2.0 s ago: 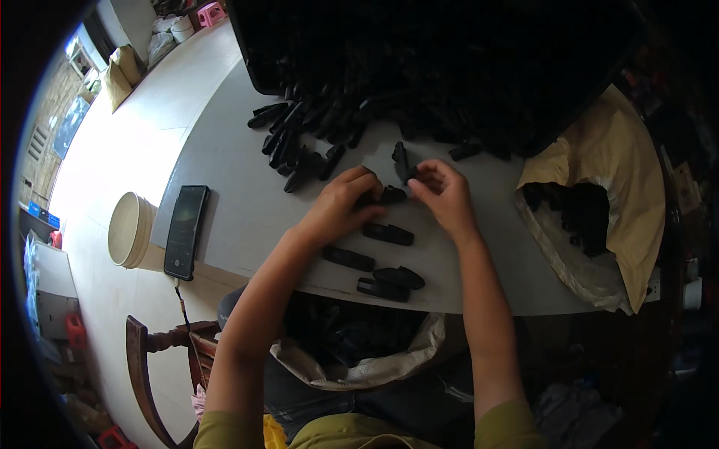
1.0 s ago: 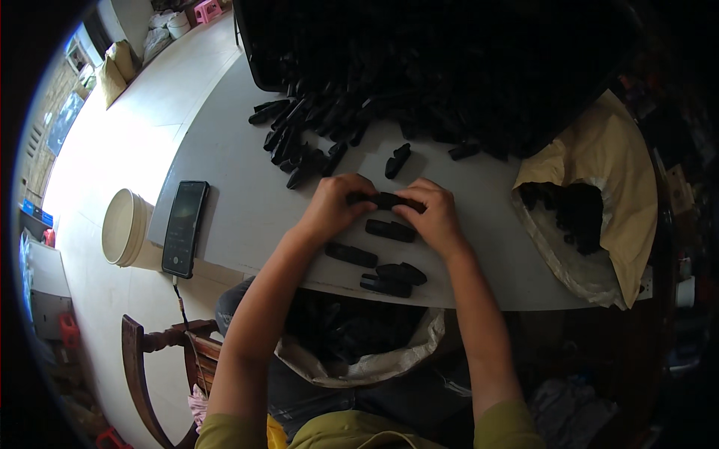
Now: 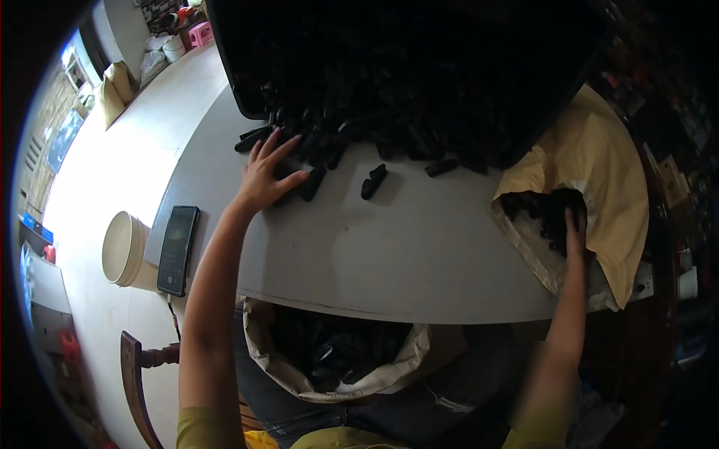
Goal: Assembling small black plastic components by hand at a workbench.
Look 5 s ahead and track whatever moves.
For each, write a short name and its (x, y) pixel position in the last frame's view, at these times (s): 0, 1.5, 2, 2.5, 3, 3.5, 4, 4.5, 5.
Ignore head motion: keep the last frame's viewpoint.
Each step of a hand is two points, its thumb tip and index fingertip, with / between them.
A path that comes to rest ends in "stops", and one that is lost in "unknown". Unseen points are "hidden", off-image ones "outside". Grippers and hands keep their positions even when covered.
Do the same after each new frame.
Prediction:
bunch of long black clip bodies: (292, 166) (335, 217) stops
handful of small black clip levers: (558, 219) (412, 230) stops
long black plastic clip body: hidden (323, 263) (331, 279) (350, 306) (363, 308) (363, 307) hidden hidden hidden
small black plastic clip lever: hidden (396, 270) (390, 287) (382, 305) (388, 311) (386, 310) hidden hidden hidden
long black plastic clip body: hidden (361, 269) (361, 269) (361, 269) (361, 269) (361, 269) (370, 286) (379, 288) (370, 290)
small black plastic clip lever: hidden hidden hidden (419, 276) (419, 276) (419, 276) (427, 278) (420, 290) (404, 296)
left hand: (303, 172)/(294, 138) (333, 263)/(332, 239) (326, 294)/(325, 281) (342, 313)/(346, 297) (353, 312)/(355, 298) (357, 314)/(359, 300) (368, 298)/(390, 286) (368, 294)/(377, 277) (367, 297)/(375, 281)
right hand: (570, 206)/(582, 206) (422, 260)/(427, 246) (387, 294)/(389, 283) (385, 312)/(387, 295) (393, 318)/(394, 299) (386, 320)/(385, 301) (424, 285)/(428, 268) (413, 299)/(416, 268) (403, 303)/(411, 280)

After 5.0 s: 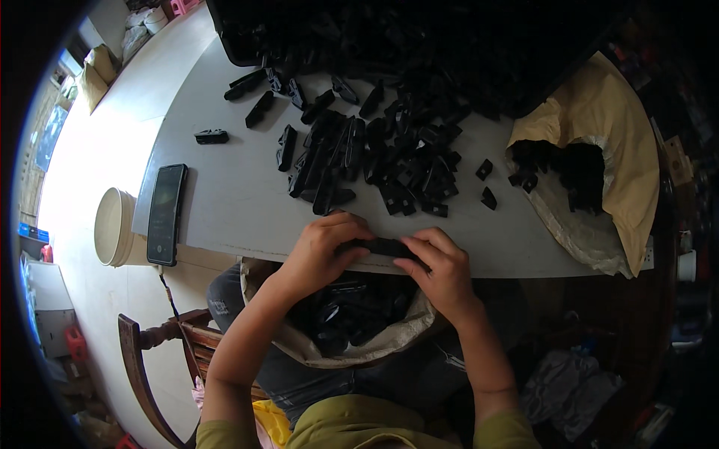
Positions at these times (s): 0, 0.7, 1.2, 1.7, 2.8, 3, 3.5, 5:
long black plastic clip body: (324, 196) (318, 199) (365, 244) (374, 251) hidden hidden hidden hidden
small black plastic clip lever: (435, 209) (435, 214) (422, 240) (410, 254) hidden hidden hidden hidden
long black plastic clip body: (343, 196) (343, 196) (343, 196) (343, 196) (329, 217) (342, 233) (350, 250) hidden
small black plastic clip lever: hidden hidden hidden hidden (403, 201) (388, 234) (384, 252) hidden
left hand: (362, 255)/(370, 236) (334, 200)/(339, 184) (353, 252)/(358, 232) (364, 263)/(371, 243) (339, 225)/(333, 201) (337, 242)/(340, 224) (349, 259)/(352, 240) (359, 249)/(365, 231)
right hand: (400, 258)/(408, 232) (428, 217)/(428, 194) (420, 248)/(430, 234) (400, 261)/(403, 240) (395, 215)/(394, 189) (382, 241)/(381, 222) (372, 261)/(373, 241) (383, 254)/(388, 234)

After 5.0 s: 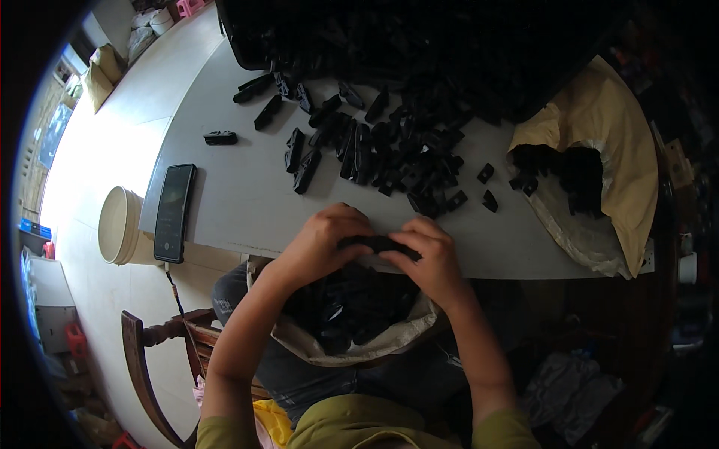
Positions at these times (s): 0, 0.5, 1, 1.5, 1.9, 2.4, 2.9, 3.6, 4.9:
small black plastic clip lever: (400, 248) (387, 236) hidden hidden hidden hidden hidden hidden hidden
long black plastic clip body: hidden (347, 153) (349, 225) (353, 242) (358, 245) (373, 259) (373, 259) hidden hidden
small black plastic clip lever: hidden (413, 210) (396, 231) (385, 239) (384, 247) (389, 251) (389, 251) hidden hidden
long black plastic clip body: hidden hidden hidden hidden hidden (342, 154) (360, 233) (369, 257) (369, 257)
small black plastic clip lever: hidden hidden hidden (434, 224) (434, 224) (427, 229) (399, 235) (388, 265) (388, 265)
left hand: (363, 249)/(369, 232) (343, 162)/(347, 136) (356, 239)/(358, 229) (354, 252)/(359, 233) (355, 258)/(358, 241) (347, 177)/(345, 157) (351, 242)/(356, 224) (357, 226)/(370, 210) (378, 216)/(384, 202)
right hand: (386, 255)/(391, 236) (407, 228)/(400, 209) (394, 254)/(385, 225) (380, 250)/(381, 222) (385, 262)/(386, 242) (425, 237)/(422, 218) (395, 242)/(397, 223) (382, 229)/(389, 213) (443, 220)/(443, 202)

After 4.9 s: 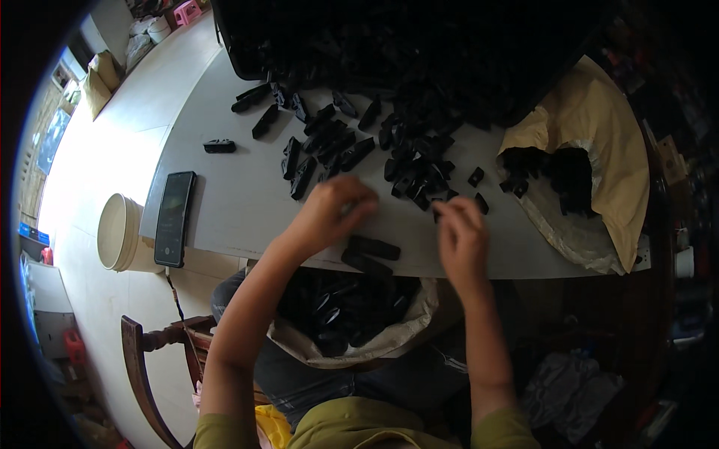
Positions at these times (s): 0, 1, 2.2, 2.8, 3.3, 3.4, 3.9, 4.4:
long black plastic clip body: (348, 204) (351, 249) (356, 255) (356, 255) (356, 255) (356, 255) (358, 256) hidden
small black plastic clip lever: (439, 213) (387, 248) hidden hidden hidden hidden hidden hidden
long black plastic clip body: hidden (319, 179) (325, 193) (342, 226) (338, 225) (337, 222) (356, 239) hidden
small black plastic clip lever: hidden hidden (409, 214) (384, 214) (376, 224) (373, 220) hidden hidden
left hand: (372, 220)/(378, 207) (350, 260)/(355, 242) (317, 209)/(324, 191) (331, 236)/(333, 218) (337, 238)/(337, 219) (337, 238)/(337, 218) (341, 268)/(342, 253) (308, 225)/(301, 213)
right hand: (436, 223)/(435, 205) (384, 254)/(388, 234) (403, 214)/(392, 194) (386, 222)/(387, 206) (367, 234)/(363, 216) (364, 233)/(359, 213) (372, 269)/(373, 253) (388, 244)/(383, 228)

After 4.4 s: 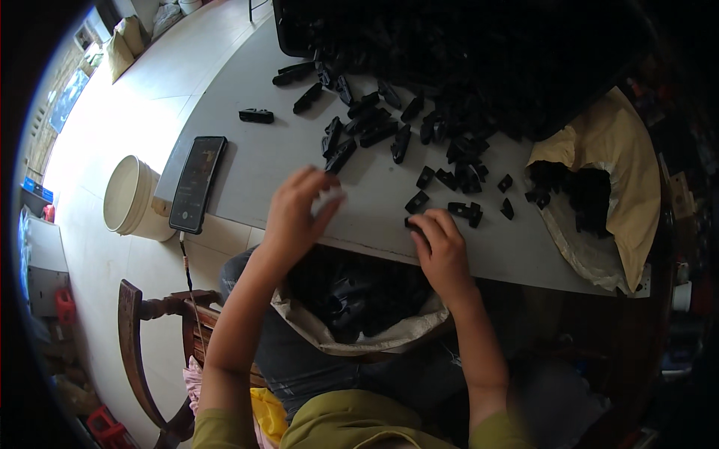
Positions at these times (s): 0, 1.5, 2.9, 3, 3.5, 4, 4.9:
small black plastic clip lever: (413, 224) (398, 246) hidden hidden hidden hidden hidden
long black plastic clip body: (331, 137) (330, 136) (390, 234) (390, 234) (390, 234) (390, 234) hidden
long black plastic clip body: (400, 143) (400, 143) (403, 141) (407, 140) (380, 199) (383, 217) hidden
small black plastic clip lever: (425, 177) (425, 177) (419, 184) (418, 184) (438, 210) (419, 224) hidden
long black plastic clip body: hidden hidden hidden hidden (387, 138) (387, 138) (389, 186)
small black plastic clip lever: (458, 209) (458, 209) (458, 209) (458, 209) (458, 209) (458, 209) (423, 252)
left hand: (341, 207)/(336, 194) (342, 162)/(338, 145) (400, 155)/(397, 140) (398, 156)/(401, 145) (375, 216)/(383, 192) (376, 225)/(384, 207) (380, 203)/(390, 184)
right hand: (416, 236)/(413, 219) (423, 210)/(412, 192) (404, 185)/(417, 170) (407, 194)/(412, 178) (426, 217)/(426, 196) (406, 235)/(409, 214) (416, 256)/(426, 242)

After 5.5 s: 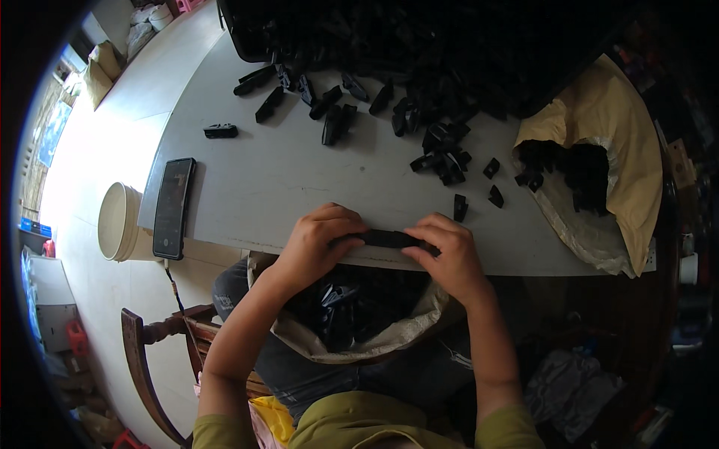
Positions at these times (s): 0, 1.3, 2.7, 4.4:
long black plastic clip body: (331, 126) (377, 215) hidden hidden
small black plastic clip lever: (460, 208) (427, 209) hidden hidden
long black plastic clip body: (345, 120) (345, 120) (386, 213) (386, 252)
small black plastic clip lever: (495, 196) (495, 196) (418, 221) hidden
long black plastic clip body: (325, 102) (325, 102) (325, 102) (374, 224)
small black plastic clip lever: (491, 168) (491, 168) (491, 168) (411, 229)
left hand: (357, 244)/(364, 227) (370, 217)/(367, 198) (367, 218)/(370, 200) (368, 231)/(375, 213)
right hand: (404, 253)/(407, 232) (423, 216)/(418, 206) (412, 226)/(418, 206) (400, 237)/(401, 214)

